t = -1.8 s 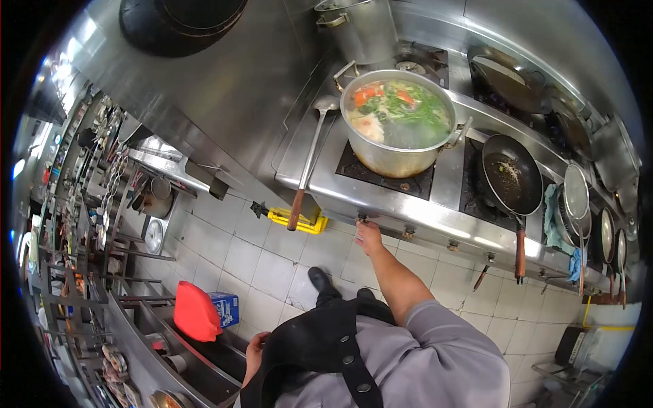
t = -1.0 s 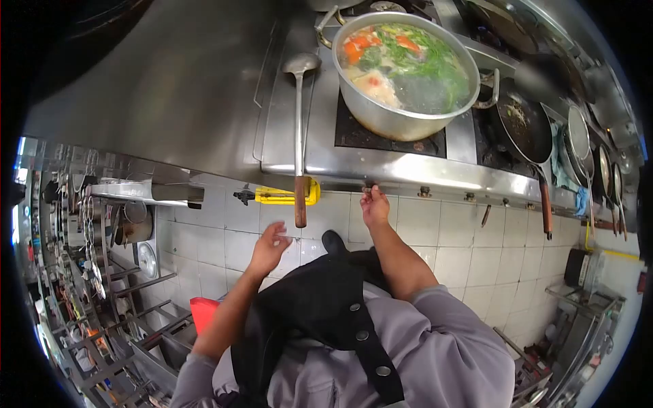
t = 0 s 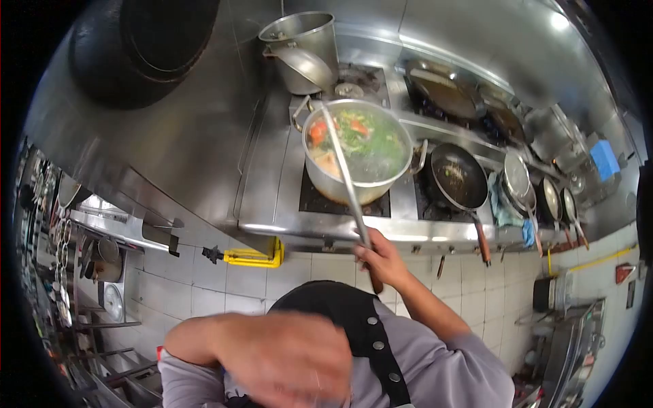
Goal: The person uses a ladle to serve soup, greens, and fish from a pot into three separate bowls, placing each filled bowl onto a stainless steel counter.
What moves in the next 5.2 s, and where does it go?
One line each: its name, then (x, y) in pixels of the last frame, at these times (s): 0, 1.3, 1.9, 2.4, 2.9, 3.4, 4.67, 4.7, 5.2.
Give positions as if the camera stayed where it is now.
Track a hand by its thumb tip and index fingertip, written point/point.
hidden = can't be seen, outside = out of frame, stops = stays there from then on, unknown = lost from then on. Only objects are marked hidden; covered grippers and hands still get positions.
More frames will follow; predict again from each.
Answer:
long steel ladle with wooden handle: (341, 161) (402, 188) (420, 178) (439, 153) (433, 175) (422, 196) (428, 186) (434, 187) (433, 148)
white bowl: hidden hidden hidden hidden hidden outside hidden hidden (278, 348)
left hand: outside/(347, 393) (266, 306)/(261, 307) (260, 303)/(258, 305) (285, 337)/(282, 338) (307, 355)/(304, 356) outside outside outside (281, 376)/(268, 353)
right hand: (357, 249)/(354, 231) (467, 242)/(458, 213) (483, 225)/(471, 200) (480, 192)/(471, 171) (482, 199)/(465, 194) (420, 264)/(426, 233) (436, 251)/(440, 223) (443, 252)/(446, 222) (468, 189)/(459, 163)

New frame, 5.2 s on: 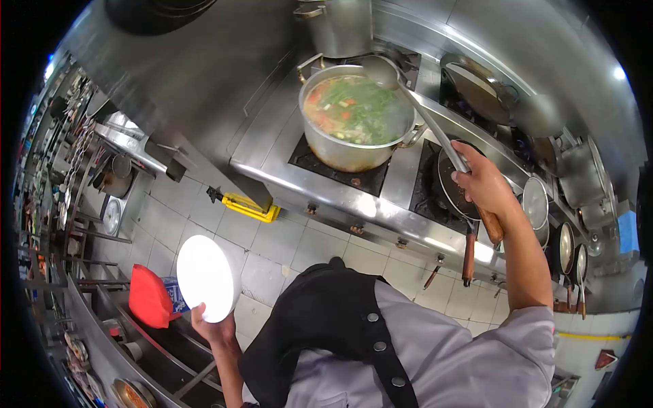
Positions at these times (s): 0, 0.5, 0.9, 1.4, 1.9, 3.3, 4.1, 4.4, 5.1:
long steel ladle with wooden handle: (435, 129) (428, 138) (438, 132) (483, 79) (421, 124) (437, 143) (408, 130) (420, 113) (412, 136)
white bowl: (206, 277) (229, 202) (221, 162) (282, 75) (339, 76) (304, 80) (234, 135) (232, 138) (243, 138)
bunch of leafy greens: hidden (361, 93) (363, 73) (346, 2) (330, 47) (304, 105) (246, 158) (243, 161) (250, 162)
left hand: (199, 306)/(200, 282) (208, 226)/(213, 208) (196, 182)/(207, 169) (263, 73)/(265, 77) (314, 62)/(328, 73) (267, 78)/(288, 82) (202, 144)/(223, 136) (199, 149)/(221, 140) (208, 148)/(230, 139)
right hand: (457, 177)/(455, 148) (465, 167)/(451, 159) (487, 173)/(469, 158) (563, 142)/(524, 111) (465, 193)/(452, 162) (457, 218)/(465, 183) (437, 167)/(432, 148) (451, 158)/(449, 135) (431, 170)/(431, 147)

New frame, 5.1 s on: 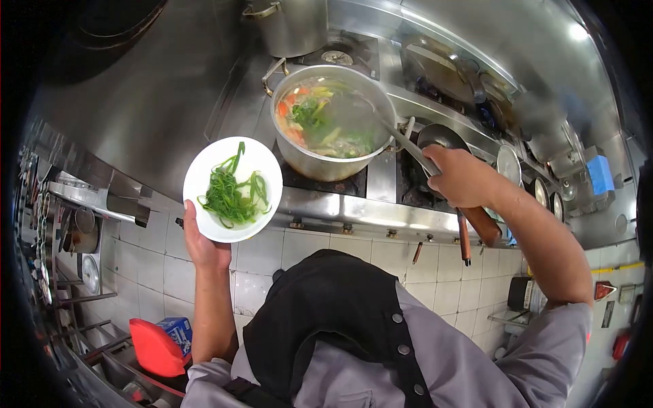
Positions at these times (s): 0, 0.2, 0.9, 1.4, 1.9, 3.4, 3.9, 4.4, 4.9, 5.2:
long steel ladle with wooden handle: (410, 147) (407, 143) (414, 165) (412, 166) (410, 170) (446, 164) (464, 158) (454, 152) (480, 145) (437, 182)
white bowl: (233, 189) (234, 190) hidden hidden (241, 192) (251, 139) (269, 122) (270, 117) (325, 96) (325, 97)
small whole fish: hidden hidden hidden hidden hidden (374, 80) (382, 78) (374, 84) (362, 62) (325, 93)
bunch of leafy greens: (230, 196) (232, 197) hidden hidden (237, 197) (245, 151) (263, 135) (262, 130) (315, 100) (309, 105)
right hand: (436, 182)/(430, 156) (431, 166)/(436, 166) (452, 183)/(434, 175) (451, 196)/(435, 184) (448, 201)/(431, 191) (484, 205)/(466, 185) (502, 202)/(486, 178) (498, 187)/(476, 169) (550, 204)/(516, 173) (479, 250)/(462, 213)

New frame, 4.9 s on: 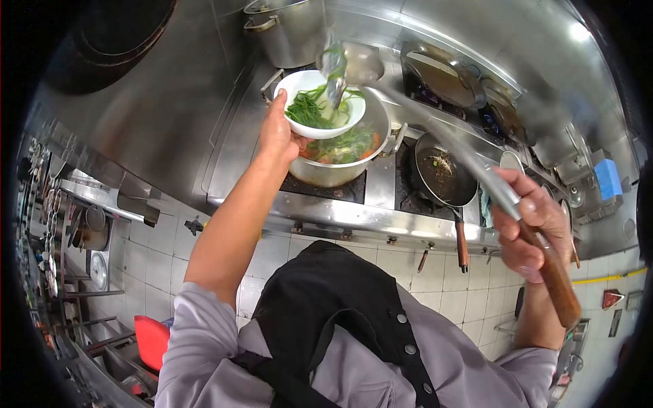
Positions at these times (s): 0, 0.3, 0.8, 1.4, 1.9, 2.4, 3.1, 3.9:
long steel ladle with wooden handle: (454, 145) (415, 184) (439, 169) (442, 172) (420, 177) (388, 188) (438, 144) (422, 164)
white bowl: (318, 105) (318, 107) (308, 108) (302, 110) (287, 98) (259, 108) (286, 118) (275, 122)
small whole fish: (335, 73) (318, 103) (307, 105) (301, 107) (288, 93) (259, 102) (285, 116) (276, 116)
bunch of leafy greens: (309, 109) (303, 115) (291, 116) (285, 117) (272, 107) (244, 121) (272, 129) (258, 127)
red tomato piece: hidden hidden hidden hidden hidden (320, 139) (356, 74) (271, 142)
left hand: (283, 91)/(293, 97) (284, 91)/(298, 99) (266, 96)/(285, 101) (262, 98)/(278, 100) (242, 93)/(262, 92) (212, 112)/(230, 105) (248, 113)/(264, 115) (238, 126)/(250, 123)
right hand: (530, 202)/(494, 172) (457, 251)/(442, 214) (465, 246)/(465, 204) (482, 261)/(474, 209) (453, 245)/(449, 206) (437, 235)/(420, 210) (514, 231)/(487, 192) (456, 223)/(451, 188)

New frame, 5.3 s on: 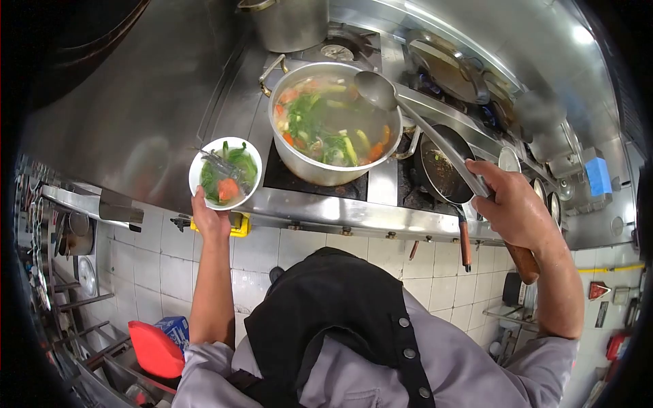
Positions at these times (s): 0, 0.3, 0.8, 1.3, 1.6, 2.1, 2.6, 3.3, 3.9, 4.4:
long steel ladle with wooden handle: (441, 145) (418, 151) (408, 151) (413, 154) (416, 157) (419, 163) (427, 176) (405, 183) (416, 191) (415, 196)
white bowl: (225, 173) (230, 167) (232, 154) (232, 154) (232, 154) (232, 154) (232, 154) (232, 154) (236, 160) (239, 173)
small whole fish: (225, 167) (228, 162) (232, 148) (232, 148) (232, 148) (232, 148) (232, 148) (232, 148) (236, 154) (242, 166)
small whole fish: hidden hidden hidden hidden hidden hidden hidden (328, 124) (353, 118) (312, 113)
bunch of leafy greens: (212, 178) (217, 172) (220, 159) (220, 159) (220, 159) (220, 159) (220, 159) (220, 159) (223, 164) (224, 175)
red tomato piece: (228, 190) (232, 182) (234, 167) (234, 167) (234, 167) (234, 167) (234, 167) (234, 167) (236, 174) (237, 189)
left hand: (200, 187)/(205, 181) (204, 178)/(209, 172) (199, 167)/(202, 165) (250, 295)/(242, 294) (243, 305)/(237, 304) (243, 295)/(238, 293) (244, 298)/(239, 296) (215, 190)/(215, 190) (229, 182)/(220, 175) (224, 197)/(216, 182)
right hand: (484, 204)/(476, 170) (463, 194)/(451, 163) (442, 170)/(440, 168) (445, 172)/(431, 163) (452, 177)/(436, 167) (462, 192)/(446, 178) (468, 216)/(453, 197) (472, 230)/(447, 211) (456, 250)/(443, 219) (475, 267)/(456, 226)

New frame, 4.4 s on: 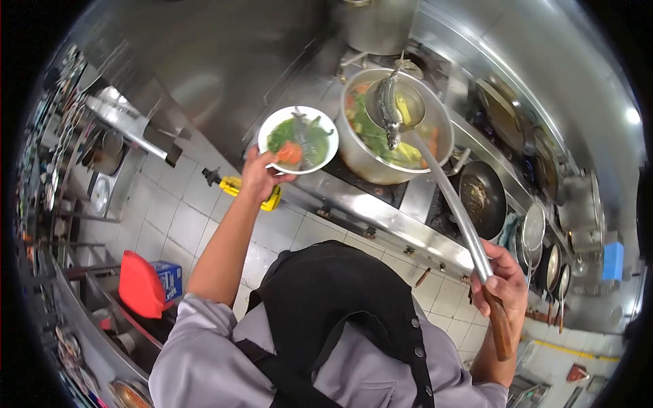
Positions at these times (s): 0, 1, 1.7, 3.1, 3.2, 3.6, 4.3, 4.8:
long steel ladle with wooden handle: (454, 202) (456, 193) (458, 193) (468, 176) (475, 180) (494, 188) (473, 172) (464, 188)
white bowl: (298, 140) (303, 133) (307, 141) (307, 130) (315, 127) (337, 121) (353, 113) (347, 111)
small whole fish: (302, 135) (313, 120) (316, 129) (315, 115) (324, 111) (346, 104) (358, 87) (355, 83)
small whole fish: (388, 104) (290, 135) (294, 147) (288, 136) (297, 133) (323, 122) (338, 117) (326, 114)
bunch of leafy greens: (283, 137) (291, 120) (294, 128) (293, 116) (301, 113) (324, 105) (339, 98) (334, 94)
red tomato piece: (290, 154) (285, 154) (290, 164) (286, 158) (294, 154) (314, 142) (330, 133) (319, 131)
left hand: (276, 156)/(271, 142) (278, 151)/(274, 136) (282, 165)/(276, 144) (278, 161)/(272, 138) (286, 155)/(278, 132) (308, 141)/(300, 121) (324, 128)/(318, 114) (308, 125)/(314, 111)
right hand: (490, 280)/(481, 240) (459, 268)/(468, 233) (480, 251)/(476, 224) (501, 220)/(489, 200) (510, 228)/(496, 206) (543, 271)/(525, 229) (479, 258)/(489, 223) (482, 254)/(480, 221)

